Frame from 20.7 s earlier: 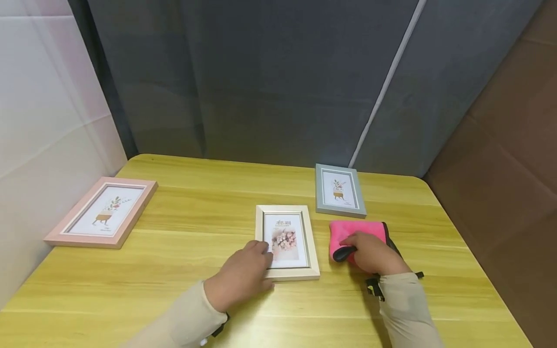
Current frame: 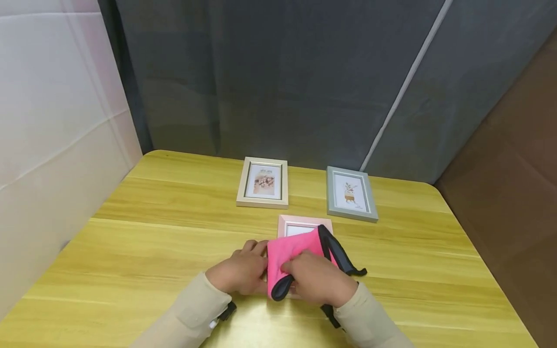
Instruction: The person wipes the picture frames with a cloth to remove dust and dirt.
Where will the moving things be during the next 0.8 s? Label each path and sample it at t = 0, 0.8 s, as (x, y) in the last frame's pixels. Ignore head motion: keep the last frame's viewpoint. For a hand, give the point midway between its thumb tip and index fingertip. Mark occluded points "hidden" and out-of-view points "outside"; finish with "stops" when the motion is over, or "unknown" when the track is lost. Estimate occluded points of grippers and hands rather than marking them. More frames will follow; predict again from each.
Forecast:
pink cloth with black trim: (301, 259) (303, 273)

